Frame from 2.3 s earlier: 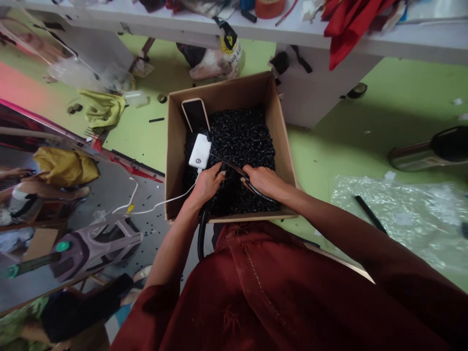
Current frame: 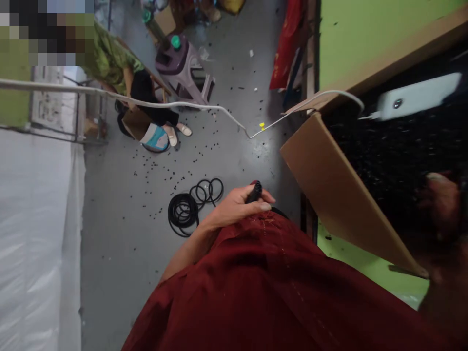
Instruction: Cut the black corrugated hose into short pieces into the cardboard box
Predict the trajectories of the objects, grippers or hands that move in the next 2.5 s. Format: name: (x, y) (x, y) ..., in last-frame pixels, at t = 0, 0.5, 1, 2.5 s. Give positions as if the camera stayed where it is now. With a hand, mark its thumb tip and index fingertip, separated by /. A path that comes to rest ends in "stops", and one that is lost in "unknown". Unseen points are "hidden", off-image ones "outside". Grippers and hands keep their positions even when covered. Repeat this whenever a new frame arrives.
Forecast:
black corrugated hose: (257, 195) (309, 121) hidden (301, 139)
left hand: (271, 206)/(271, 202) (393, 58)/(421, 75) unknown

